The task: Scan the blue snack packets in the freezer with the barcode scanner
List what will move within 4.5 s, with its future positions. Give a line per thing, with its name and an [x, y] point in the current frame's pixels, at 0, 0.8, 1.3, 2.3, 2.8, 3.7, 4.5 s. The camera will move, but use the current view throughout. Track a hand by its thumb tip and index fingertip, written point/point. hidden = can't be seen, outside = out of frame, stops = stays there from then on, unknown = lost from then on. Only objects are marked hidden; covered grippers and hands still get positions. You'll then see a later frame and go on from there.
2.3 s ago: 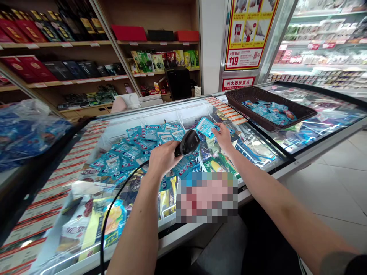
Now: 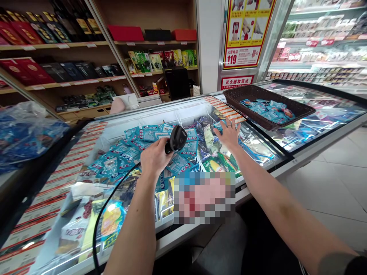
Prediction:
black corded barcode scanner: [177, 140] [178, 140] [178, 141] [180, 142] [184, 142] stops
blue snack packet: [191, 134] [191, 134] [193, 134] [203, 125] [201, 126] [201, 127] [213, 127]
left hand: [172, 150]/[169, 141] [173, 151]/[170, 143] [173, 151]/[171, 143] [174, 151]/[173, 144] stops
right hand: [216, 129]/[221, 122] [196, 142]/[194, 131] [198, 136]/[198, 136] [211, 127]/[210, 124] [210, 128]/[209, 124] [210, 129]/[208, 124] [220, 127]/[221, 123]

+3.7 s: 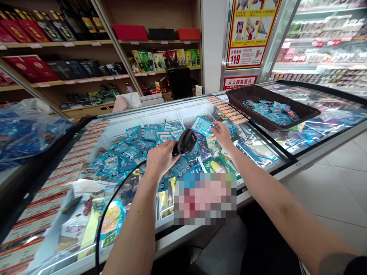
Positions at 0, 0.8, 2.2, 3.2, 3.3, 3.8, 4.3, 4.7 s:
black corded barcode scanner: [185, 143] [184, 143] [179, 139] [180, 141] [180, 140] [183, 142] stops
blue snack packet: [203, 127] [215, 127] [218, 125] [218, 125] [218, 125] hidden hidden hidden
blue snack packet: hidden hidden [193, 144] [202, 130] [202, 129] [201, 132] stops
right hand: [212, 129]/[210, 124] [222, 128]/[223, 123] [195, 150]/[195, 137] [209, 133]/[206, 123] [209, 133]/[206, 124] stops

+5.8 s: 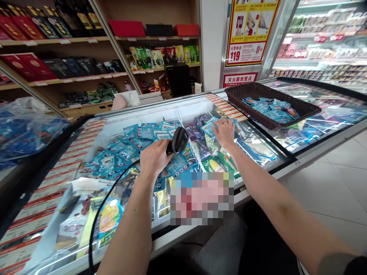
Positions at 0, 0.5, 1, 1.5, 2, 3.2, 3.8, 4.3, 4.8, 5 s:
black corded barcode scanner: [178, 141] [175, 138] [166, 134] [167, 136] [167, 135] [175, 138] [179, 140] stops
blue snack packet: hidden hidden [185, 152] [185, 152] [184, 153] [199, 132] [200, 128] [200, 128] [207, 127] [210, 128]
left hand: [173, 151]/[171, 144] [169, 149]/[168, 142] [163, 146]/[159, 139] [164, 147]/[160, 140] [164, 147]/[160, 140] [169, 149]/[167, 143] [173, 151]/[171, 144] [176, 151]/[174, 146] [173, 151]/[172, 144] [172, 151]/[172, 144]
right hand: [213, 127]/[213, 124] [209, 132]/[209, 128] [193, 144]/[194, 145] [180, 165]/[184, 152] [191, 150]/[191, 145] [206, 130]/[205, 125] [207, 129]/[208, 123] [206, 129]/[209, 125] [213, 128]/[214, 122] [215, 127]/[216, 122]

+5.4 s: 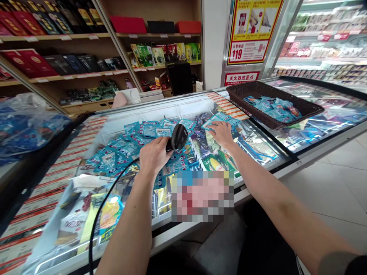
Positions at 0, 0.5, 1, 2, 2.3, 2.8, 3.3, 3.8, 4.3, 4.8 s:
blue snack packet: hidden [188, 129] [188, 133] [198, 125] [199, 123] [199, 124] [199, 123] [205, 124] [212, 123] [218, 120]
right hand: [210, 130]/[208, 128] [201, 133]/[198, 124] [191, 139]/[191, 140] [206, 127]/[207, 121] [207, 126]/[208, 120] [207, 127]/[208, 121] [207, 126]/[208, 121] [214, 125]/[213, 119] [206, 131]/[205, 132] [208, 128]/[207, 127]

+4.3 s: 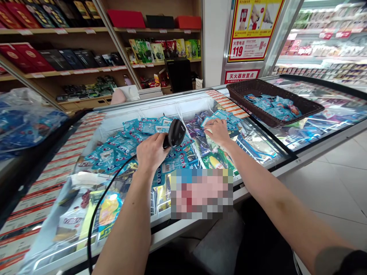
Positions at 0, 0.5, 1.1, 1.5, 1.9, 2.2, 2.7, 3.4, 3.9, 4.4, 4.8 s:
black corded barcode scanner: [175, 134] [174, 133] [174, 133] [175, 134] [177, 134] [179, 136] [179, 137] [183, 138] [185, 139] [179, 136] [179, 137]
blue snack packet: [212, 121] [218, 118] [221, 117] [221, 117] [221, 117] [221, 117] [221, 117] [221, 117] [221, 117] hidden hidden
blue snack packet: hidden hidden [191, 134] [195, 132] [200, 125] [201, 124] [200, 124] [201, 124] [201, 123] [208, 120] [213, 120]
left hand: [169, 144]/[167, 137] [168, 144]/[166, 136] [168, 144]/[166, 137] [169, 145]/[167, 137] [170, 145]/[169, 138] [172, 147]/[171, 139] [172, 147]/[171, 140] [176, 148]/[175, 140] [177, 149]/[177, 141] [173, 147]/[171, 139] [173, 147]/[171, 139]
right hand: [206, 129]/[205, 130] [208, 126]/[207, 125] [196, 135]/[198, 136] [196, 140]/[200, 128] [202, 130]/[205, 120] [205, 128]/[206, 119] [205, 127]/[206, 119] [205, 127]/[207, 119] [205, 128]/[207, 119] [213, 123]/[214, 115] [210, 125]/[211, 122]

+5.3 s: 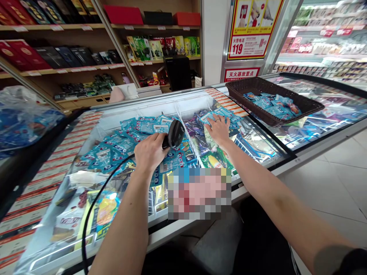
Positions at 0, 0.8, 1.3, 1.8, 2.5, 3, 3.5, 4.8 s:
blue snack packet: hidden hidden [188, 138] [193, 133] [193, 136] [193, 134] [194, 128] [202, 121]
right hand: [206, 124]/[207, 119] [186, 151]/[181, 147] [188, 146]/[187, 131] [192, 139]/[193, 125] [190, 139]/[192, 134] [189, 145]/[193, 127] [193, 137]/[195, 121] [200, 127]/[206, 115]

